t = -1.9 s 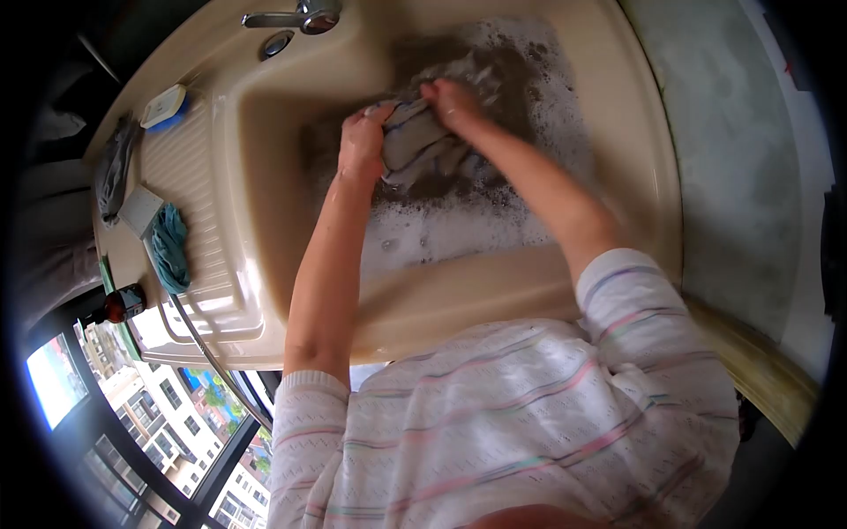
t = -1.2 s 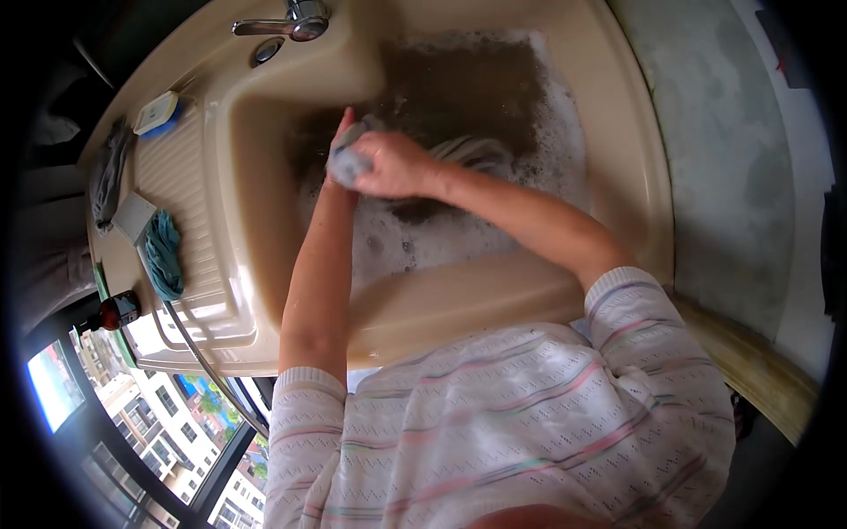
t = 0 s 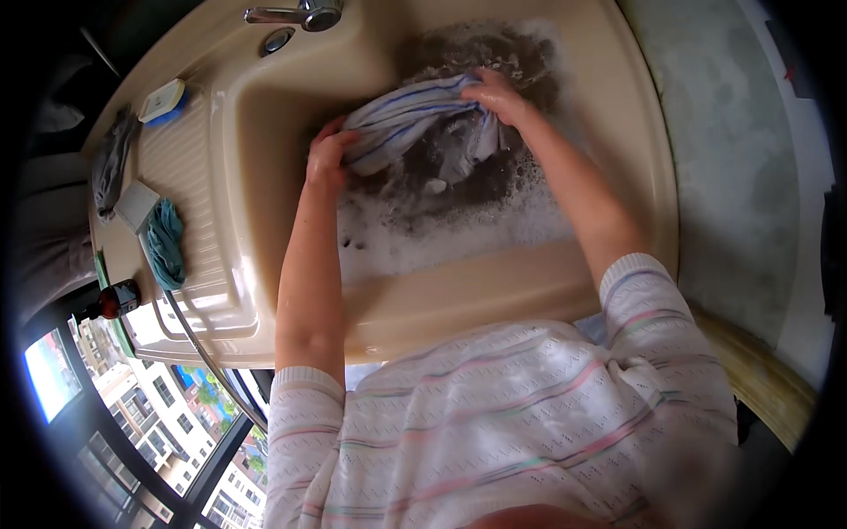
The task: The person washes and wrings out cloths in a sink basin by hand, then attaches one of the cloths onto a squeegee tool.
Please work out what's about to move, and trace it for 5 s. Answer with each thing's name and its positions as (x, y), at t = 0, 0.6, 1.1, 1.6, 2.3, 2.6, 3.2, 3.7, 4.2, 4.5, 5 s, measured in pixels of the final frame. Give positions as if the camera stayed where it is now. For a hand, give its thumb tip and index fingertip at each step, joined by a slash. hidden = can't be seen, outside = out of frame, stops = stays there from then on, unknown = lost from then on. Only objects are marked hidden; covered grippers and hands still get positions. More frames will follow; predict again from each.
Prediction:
white cloth with blue stripes: (413, 112) (408, 148) (411, 105) (395, 128) (417, 114) (427, 122) (405, 100) (424, 130) (390, 133) (405, 163) (421, 118)
left hand: (359, 126)/(355, 117) (382, 122)/(390, 117) (345, 118)/(341, 118) (355, 111)/(374, 115) (355, 143)/(338, 108) (372, 153)/(377, 139) (356, 126)/(362, 111) (377, 147)/(371, 134) (353, 116)/(374, 114) (374, 119)/(392, 110) (350, 119)/(352, 120)
right hand: (452, 102)/(448, 90) (377, 102)/(385, 99) (458, 80)/(474, 84) (412, 127)/(397, 108) (454, 118)/(462, 74) (478, 110)/(469, 84) (469, 88)/(455, 72) (477, 103)/(480, 87) (350, 167)/(360, 153) (373, 111)/(384, 112) (492, 66)/(496, 69)

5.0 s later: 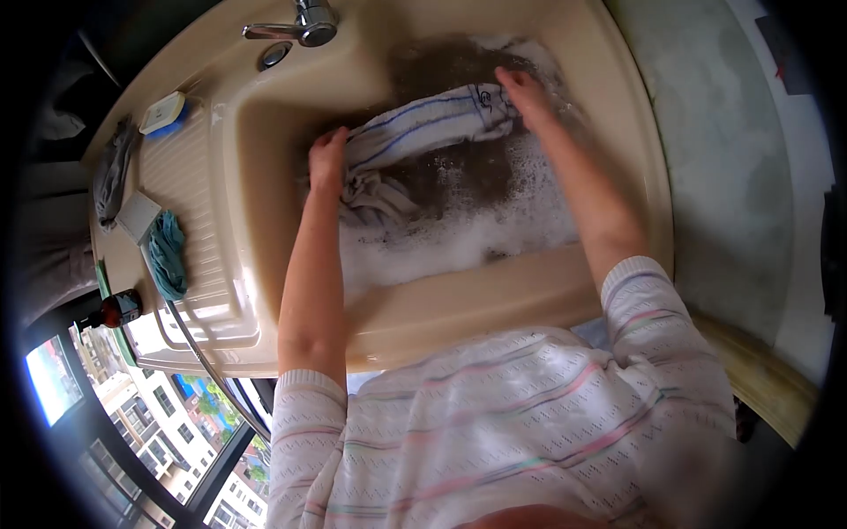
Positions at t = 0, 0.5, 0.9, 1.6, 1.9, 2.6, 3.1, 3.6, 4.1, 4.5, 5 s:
white cloth with blue stripes: (417, 130) (399, 137) (397, 150) (387, 156) (400, 135) (407, 135) (369, 161) (409, 131) (409, 157) (406, 125) (390, 160)
left hand: (348, 131)/(349, 132) (362, 118)/(385, 121) (365, 118)/(380, 125) (359, 122)/(375, 124) (343, 119)/(369, 125) (329, 124)/(351, 128) (357, 128)/(379, 125) (356, 133)/(344, 134) (368, 127)/(385, 130) (330, 126)/(329, 128) (373, 125)/(392, 129)
right hand: (486, 76)/(490, 80) (409, 133)/(415, 115) (407, 101)/(424, 93) (370, 122)/(385, 112) (440, 106)/(451, 98) (477, 81)/(495, 70) (354, 151)/(363, 132) (447, 140)/(422, 90) (354, 207)/(340, 195) (476, 95)/(482, 76) (392, 167)/(381, 154)

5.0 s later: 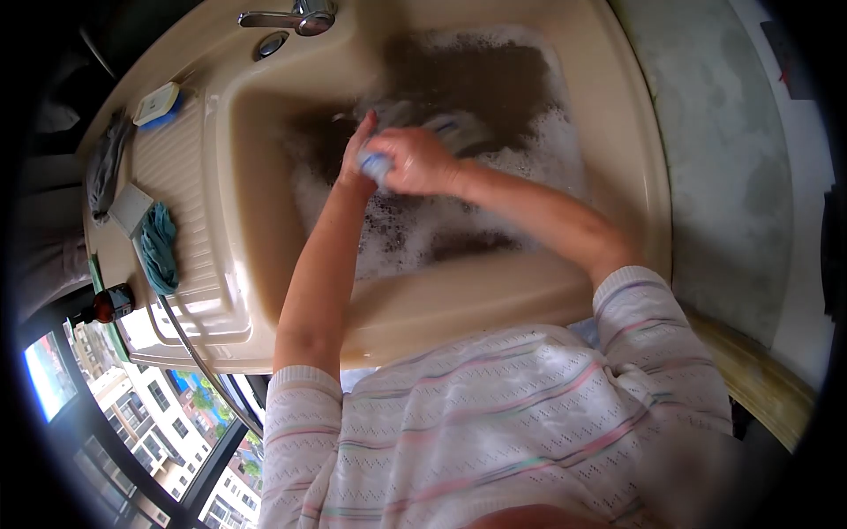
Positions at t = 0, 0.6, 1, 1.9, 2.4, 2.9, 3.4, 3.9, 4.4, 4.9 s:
white cloth with blue stripes: (386, 152) (415, 128) (378, 148) (386, 141) (422, 157) (453, 54) (446, 114) (409, 149) (435, 126) (413, 99)
left hand: (370, 116)/(389, 121) (376, 146)/(368, 133) (366, 122)/(385, 121) (386, 135)/(387, 123) (347, 141)/(344, 130) (354, 141)/(355, 129) (365, 139)/(368, 131) (379, 105)/(432, 108) (378, 107)/(397, 97) (371, 103)/(384, 80)
right hand: (388, 159)/(377, 145) (456, 116)/(461, 105) (381, 159)/(369, 143) (397, 152)/(383, 130) (468, 151)/(468, 138) (522, 2)/outside (470, 139)/(465, 123) (442, 142)/(402, 134) (473, 112)/(429, 88) (416, 75)/(379, 75)

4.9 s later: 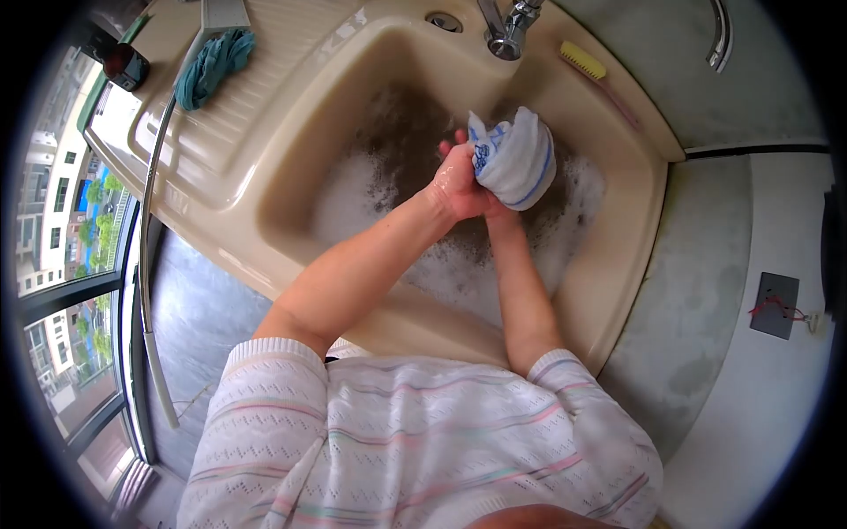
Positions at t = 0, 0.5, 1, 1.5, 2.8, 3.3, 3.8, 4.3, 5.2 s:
white cloth with blue stripes: (513, 159) (499, 174) (513, 214) (531, 176) (515, 168) (556, 212) (489, 192) (534, 232) (468, 195)
left hand: (494, 137)/(513, 131) (525, 192)/(491, 166) (519, 185)/(529, 190) (525, 134)/(544, 148) (507, 131)/(506, 131) (542, 238)/(554, 230) (530, 238)/(539, 234) (555, 225)/(563, 211) (470, 98)/(465, 97)
right hand: (527, 146)/(501, 121) (505, 129)/(499, 133) (492, 168)/(480, 155) (563, 121)/(547, 121) (560, 167)/(560, 152) (507, 158)/(491, 159) (469, 158)/(468, 168) (590, 124)/(585, 112) (472, 108)/(456, 102)

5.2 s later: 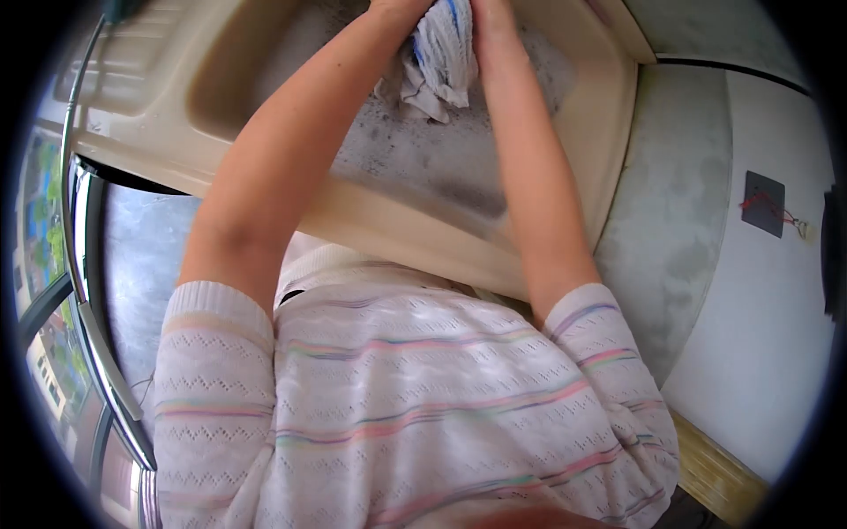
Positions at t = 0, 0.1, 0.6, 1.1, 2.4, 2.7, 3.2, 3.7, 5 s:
white cloth with blue stripes: (443, 56) (418, 55) (260, 63) (406, 11) (533, 41) outside outside outside outside
right hand: outside outside (254, 102)/(217, 53) outside outside outside outside outside outside

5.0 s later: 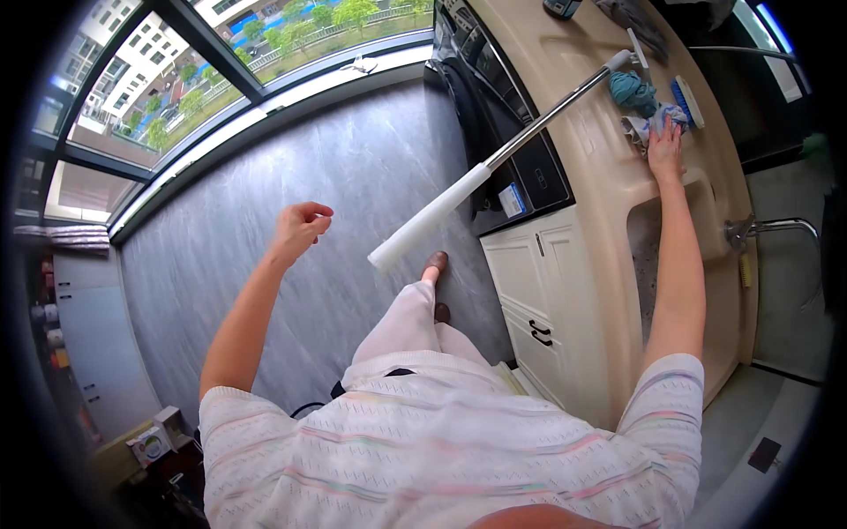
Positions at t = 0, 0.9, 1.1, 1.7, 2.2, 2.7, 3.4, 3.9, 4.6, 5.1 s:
left hand: (328, 222)/(330, 218) (219, 217)/(223, 215) (216, 199)/(220, 198) (204, 135)/(207, 135) (155, 21)/(156, 18) unknown

